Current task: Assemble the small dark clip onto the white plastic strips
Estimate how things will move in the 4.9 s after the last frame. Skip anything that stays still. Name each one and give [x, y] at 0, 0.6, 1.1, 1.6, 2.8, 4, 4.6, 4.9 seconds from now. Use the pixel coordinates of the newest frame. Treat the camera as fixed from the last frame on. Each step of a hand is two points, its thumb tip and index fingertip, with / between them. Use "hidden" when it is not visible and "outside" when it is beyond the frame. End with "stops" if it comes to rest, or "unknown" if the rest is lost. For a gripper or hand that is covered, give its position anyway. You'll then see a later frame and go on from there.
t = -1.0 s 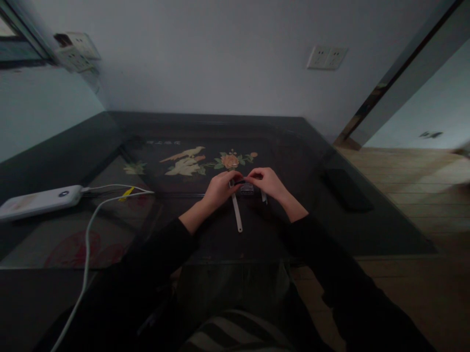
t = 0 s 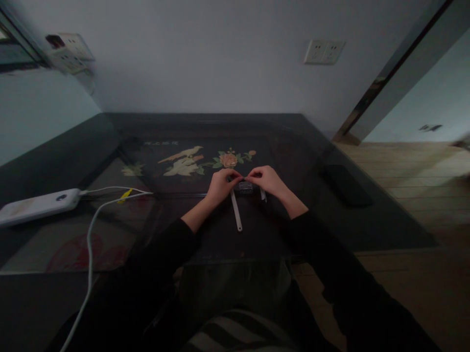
right hand: [245, 179]/[247, 182] [248, 193]/[247, 179] stops

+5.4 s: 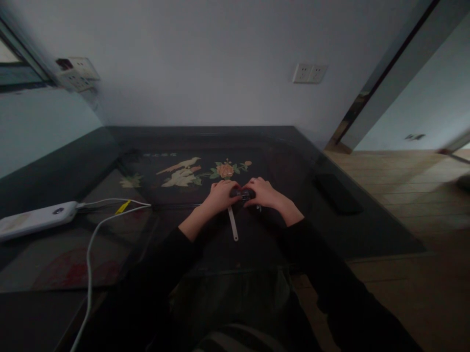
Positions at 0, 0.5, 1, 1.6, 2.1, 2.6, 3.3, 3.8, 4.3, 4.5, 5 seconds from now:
small clear box of dark clips: [245, 196] [250, 187] [287, 189] [280, 191] [284, 191] stops
long white strip with end hole: [232, 218] [232, 218] [232, 218] [232, 218] [232, 218] [231, 218] [235, 214] [248, 200] [252, 197] stops
short white strip with black head: [259, 206] [259, 206] [259, 206] [259, 206] [259, 206] [259, 197] [269, 195] stops
left hand: [239, 197]/[239, 192] [236, 187]/[240, 184] [238, 191]/[241, 191] [237, 191]/[241, 191] [236, 191]/[239, 191] [230, 195]/[226, 196] [234, 210]/[237, 209] [247, 199]/[250, 199] [252, 194]/[253, 194] stops
right hand: [244, 206]/[242, 191] [245, 195]/[246, 185] [283, 197]/[281, 188] [276, 199]/[273, 189] [281, 199]/[278, 188] [255, 191]/[260, 192] [266, 195]/[268, 194] stops

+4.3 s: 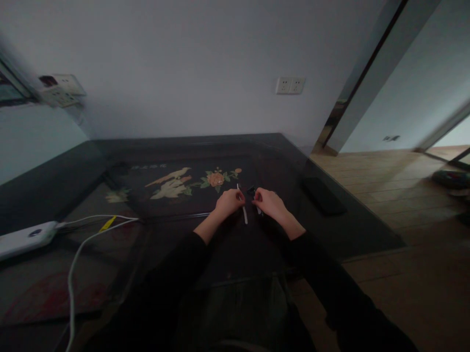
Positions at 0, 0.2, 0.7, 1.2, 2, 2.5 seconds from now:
right hand: [254, 202]/[256, 201] [254, 202]/[256, 200] [254, 200]/[257, 199] [256, 202]/[257, 200] [264, 193]/[268, 190] [268, 203]/[268, 192]

